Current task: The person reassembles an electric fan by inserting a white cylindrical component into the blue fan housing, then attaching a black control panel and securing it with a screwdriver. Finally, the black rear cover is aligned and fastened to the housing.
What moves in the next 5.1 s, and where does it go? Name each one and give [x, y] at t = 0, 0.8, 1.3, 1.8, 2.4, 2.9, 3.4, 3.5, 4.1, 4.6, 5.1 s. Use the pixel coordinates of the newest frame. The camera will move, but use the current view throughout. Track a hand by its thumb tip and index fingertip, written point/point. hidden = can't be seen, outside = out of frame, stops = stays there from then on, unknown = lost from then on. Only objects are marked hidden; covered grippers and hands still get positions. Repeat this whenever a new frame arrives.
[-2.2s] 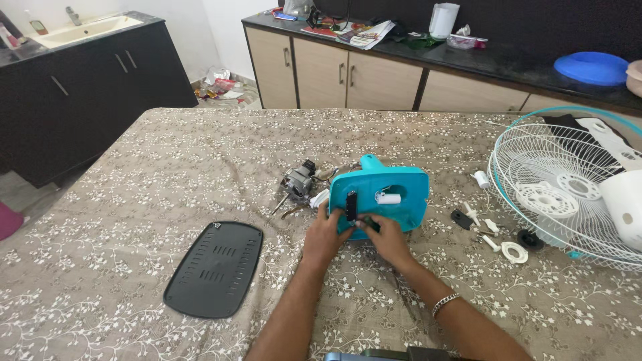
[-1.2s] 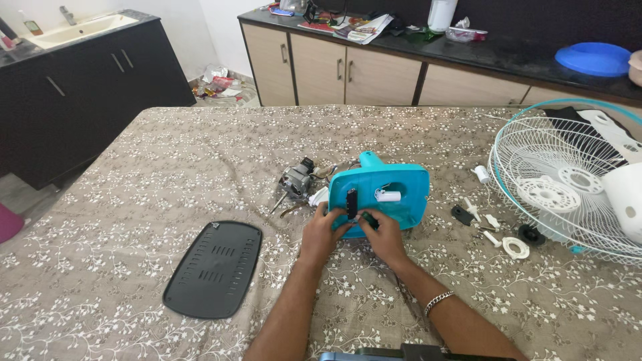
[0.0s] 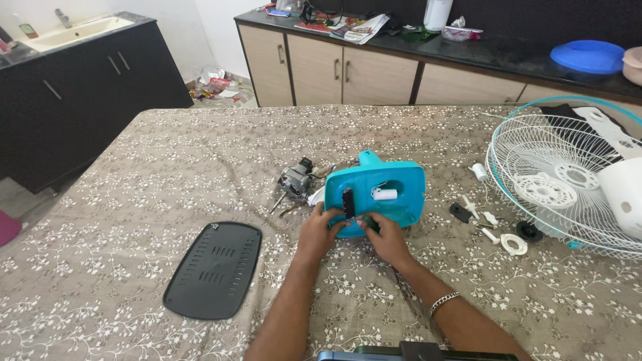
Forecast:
right hand: [359, 223]/[360, 219] [354, 224]/[355, 220] [356, 225]/[359, 219] [356, 230]/[357, 217] [356, 232]/[360, 223] [357, 224]/[365, 219] [361, 224]/[364, 216] [360, 226]/[363, 216] [361, 235]/[353, 222] stops

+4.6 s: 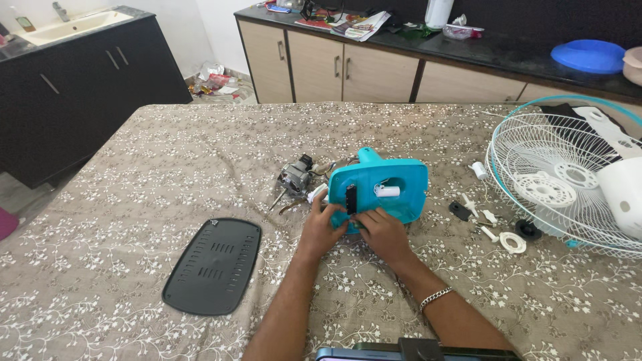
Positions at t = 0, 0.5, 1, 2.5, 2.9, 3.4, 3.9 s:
turquoise fan base housing: [378, 193] [377, 191] [378, 192] [380, 192] [381, 191] [370, 173] [374, 174]
green-handled screwdriver: [359, 225] [360, 225] [359, 226] [362, 224] [386, 212] [389, 220] [385, 201]
left hand: [346, 224]/[343, 209] [346, 224]/[343, 208] [347, 225]/[343, 209] [343, 215]/[321, 191] [348, 210]/[347, 204] [336, 198]/[338, 191] [338, 200]/[338, 188]
right hand: [359, 230]/[354, 218] [361, 234]/[356, 220] [361, 237]/[354, 221] [356, 225]/[359, 219] [384, 216]/[386, 205] [412, 192]/[397, 201] [374, 205]/[380, 196]

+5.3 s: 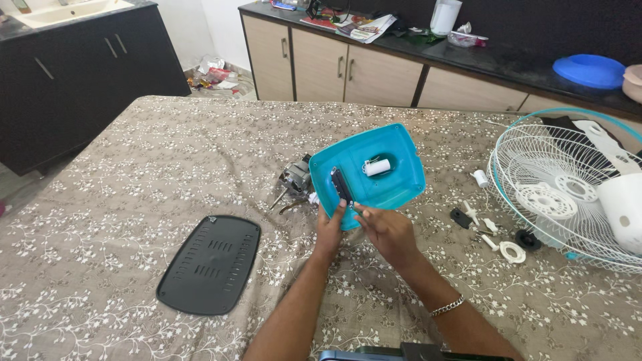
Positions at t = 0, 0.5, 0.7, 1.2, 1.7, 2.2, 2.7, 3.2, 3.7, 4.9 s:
turquoise fan base housing: [367, 175] [372, 178] [375, 180] [373, 178] [376, 180] [371, 179] [378, 182] stops
green-handled screwdriver: [361, 213] [364, 219] [367, 216] [367, 216] [369, 220] [368, 214] [365, 217] [369, 221] [370, 222] [378, 214]
right hand: [356, 220]/[365, 205] [356, 229]/[352, 222] [366, 223]/[362, 213] [363, 224]/[363, 219] [366, 227]/[360, 219] [371, 222]/[369, 215] [359, 232]/[357, 227] [360, 232]/[362, 225] [357, 234]/[361, 229] [376, 220]/[386, 208]

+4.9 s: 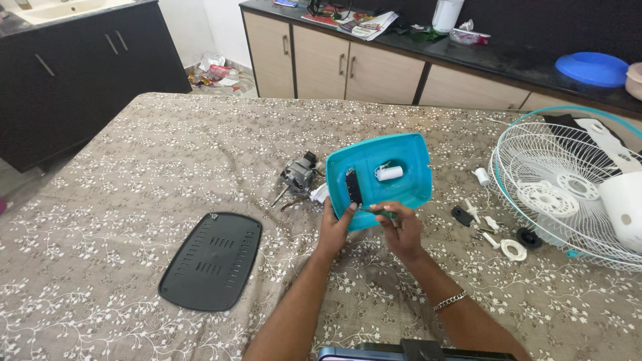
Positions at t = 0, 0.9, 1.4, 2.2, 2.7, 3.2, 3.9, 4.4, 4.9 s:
green-handled screwdriver: [379, 212] [364, 214] [359, 214] [372, 220] [374, 222] [373, 221] [364, 218] [363, 219] [373, 215]
right hand: [378, 217]/[387, 206] [365, 225]/[366, 220] [356, 226]/[364, 222] [365, 222]/[372, 222] [364, 222]/[380, 228] [365, 222]/[376, 227] [364, 226]/[361, 213] [360, 226]/[365, 222] [360, 218]/[372, 209]

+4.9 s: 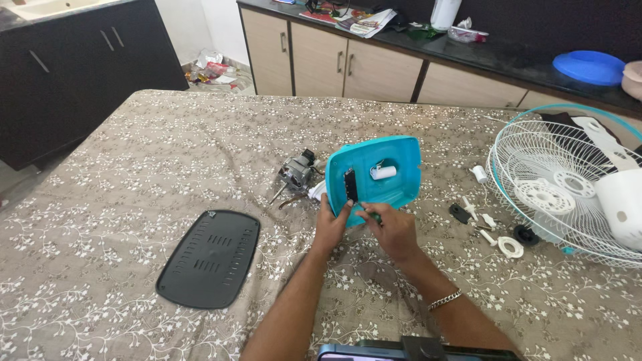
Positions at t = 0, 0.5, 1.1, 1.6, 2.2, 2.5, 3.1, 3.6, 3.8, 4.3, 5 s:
turquoise fan base housing: [373, 179] [381, 191] [373, 200] [377, 199] [377, 199] [379, 200] [368, 192] stops
black vented cover plate: [209, 259] [209, 259] [209, 259] [209, 259] [215, 260] [250, 274] [342, 287] [347, 277] stops
green-handled screwdriver: [372, 214] [426, 202] [443, 224] [437, 233] [440, 235] stops
bunch of small screws: [211, 214] [211, 214] [211, 214] [211, 214] [211, 214] [211, 214] hidden hidden hidden hidden [407, 237]
left hand: [350, 202]/[340, 198] [342, 198]/[331, 190] [336, 207]/[332, 193] [235, 207]/[226, 197] [195, 225]/[198, 220] [240, 227]/[251, 219] [348, 238]/[355, 236] [393, 261]/[384, 229] [390, 261]/[383, 233] [383, 250]/[382, 241] [385, 234]/[382, 226]
right hand: [359, 216]/[371, 207] [415, 195]/[417, 180] [436, 224]/[438, 206] [425, 234]/[433, 221] [405, 247]/[406, 238] [389, 244]/[381, 234] [388, 227]/[383, 218] [392, 231]/[389, 224] [394, 229]/[391, 224] [412, 211]/[393, 214] [417, 213]/[395, 218]

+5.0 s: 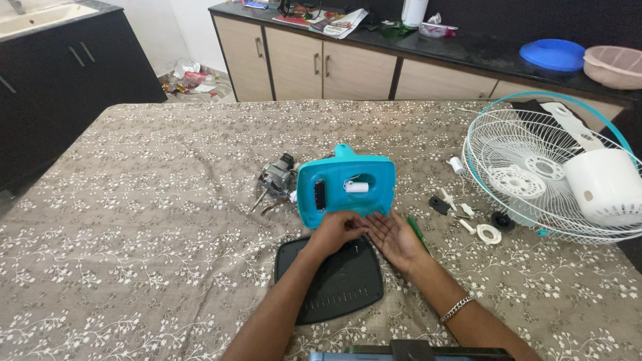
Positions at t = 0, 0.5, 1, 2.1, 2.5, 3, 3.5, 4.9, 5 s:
black vented cover plate: [329, 279] [329, 279] [329, 279] [329, 279] [329, 279] [328, 278] [330, 276] [310, 245] [313, 241]
left hand: [364, 232]/[361, 225] [376, 225]/[372, 213] [354, 243]/[353, 238] [361, 230]/[362, 223] [373, 223]/[369, 216] [360, 238]/[353, 231] [371, 249]/[368, 242] [263, 190]/[276, 203] [267, 188]/[281, 198]
right hand: [394, 209]/[374, 216] [397, 215]/[383, 218] [394, 212]/[380, 214] [394, 211]/[378, 215] [397, 208]/[398, 222] [409, 211]/[413, 213] [402, 214]/[410, 214] [357, 241]/[350, 237] [357, 240]/[348, 235]

